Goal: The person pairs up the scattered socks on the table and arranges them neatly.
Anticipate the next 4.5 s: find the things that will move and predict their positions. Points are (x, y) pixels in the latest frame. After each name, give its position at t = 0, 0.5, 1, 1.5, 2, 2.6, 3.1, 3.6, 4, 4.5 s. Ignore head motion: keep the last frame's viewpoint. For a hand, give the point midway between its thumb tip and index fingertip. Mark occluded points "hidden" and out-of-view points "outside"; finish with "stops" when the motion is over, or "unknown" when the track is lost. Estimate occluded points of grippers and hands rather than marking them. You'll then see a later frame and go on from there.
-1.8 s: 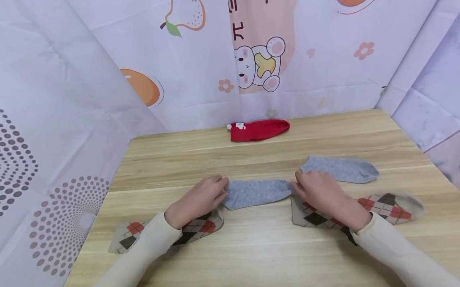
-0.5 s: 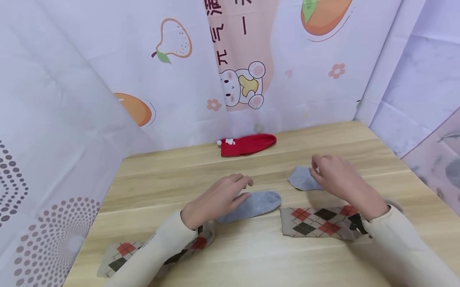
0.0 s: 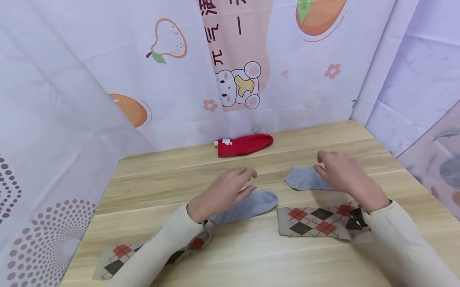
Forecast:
gray ankle sock: (308, 179) (308, 179) (308, 179) (308, 179) (308, 179) (320, 175) (314, 167) (307, 167) (302, 167) (292, 168)
left hand: (255, 185) (271, 181) (283, 175) (288, 170) (296, 168) (295, 173) (292, 169) (283, 168) (277, 169) (268, 171)
right hand: (318, 165) (332, 160) (341, 159) (344, 163) (346, 168) (344, 171) (339, 159) (335, 161) (331, 160) (324, 162)

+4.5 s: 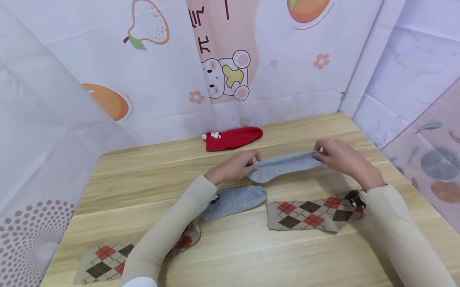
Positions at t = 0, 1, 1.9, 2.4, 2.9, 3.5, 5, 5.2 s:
gray ankle sock: (285, 165) (253, 179) (228, 201) (223, 202) (225, 202) (226, 201) (227, 191) (227, 186)
left hand: (259, 166) (223, 180) (199, 201) (199, 201) (208, 209) (214, 228) (217, 216) (218, 208)
right hand: (314, 156) (287, 171) (260, 193) (253, 194) (245, 199) (241, 213) (242, 199) (241, 193)

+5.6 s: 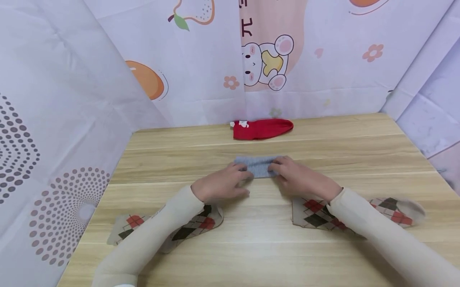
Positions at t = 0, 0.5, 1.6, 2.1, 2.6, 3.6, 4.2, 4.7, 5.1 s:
gray ankle sock: (259, 167) (261, 154) (262, 147) stops
beige argyle sock: (183, 230) (183, 230) (183, 230) (183, 230) (183, 230) (183, 230) (173, 227) (178, 219) (186, 217)
left hand: (249, 187) (252, 171) (239, 166) (212, 184) (192, 198) (138, 218) (121, 224) (123, 221) (129, 221)
right hand: (272, 174) (273, 160) (269, 164) (249, 180) (233, 191) (208, 209) (216, 209) (229, 205) (239, 202)

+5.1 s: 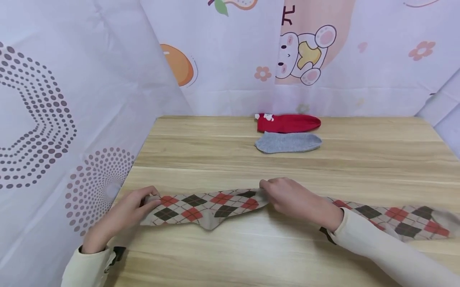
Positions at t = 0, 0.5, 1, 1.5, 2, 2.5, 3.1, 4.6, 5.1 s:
beige argyle sock: (205, 207) (221, 204) (234, 200) (245, 194) (259, 186) (274, 178) (291, 172) (305, 174) (324, 172)
left hand: (156, 205) (172, 201) (183, 198) (192, 192) (205, 183) (219, 173) (235, 164) (247, 164) (260, 168)
right hand: (266, 197) (286, 194) (295, 187) (305, 180) (319, 171) (334, 165) (346, 162) (344, 162) (358, 166)

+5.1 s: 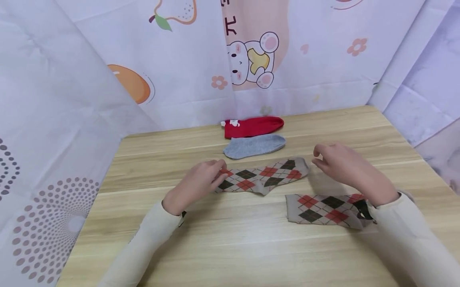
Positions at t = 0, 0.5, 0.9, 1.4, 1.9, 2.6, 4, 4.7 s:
beige argyle sock: (344, 209) (344, 209) (344, 209) (344, 209) (344, 209) (360, 210) (354, 208) (331, 205)
left hand: (224, 175) (246, 185) (262, 189) (274, 196) (288, 198) (297, 201) (289, 200) (270, 197)
right hand: (315, 160) (342, 169) (358, 177) (372, 182) (388, 188) (407, 200) (410, 203) (392, 197)

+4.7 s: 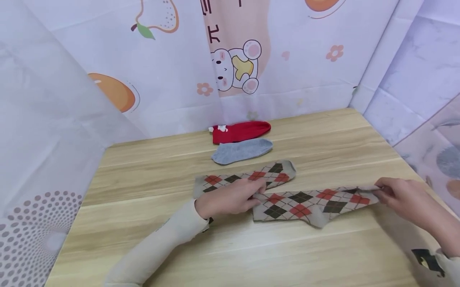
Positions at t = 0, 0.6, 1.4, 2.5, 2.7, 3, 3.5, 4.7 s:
beige argyle sock: (316, 204) (301, 199) (283, 194) (247, 181) stops
left hand: (259, 201) (246, 199) (228, 194) (194, 181) (190, 180) (193, 180) (200, 181) (234, 205)
right hand: (377, 194) (363, 187) (341, 182) (302, 169) (299, 169) (295, 169) (293, 168) (265, 194)

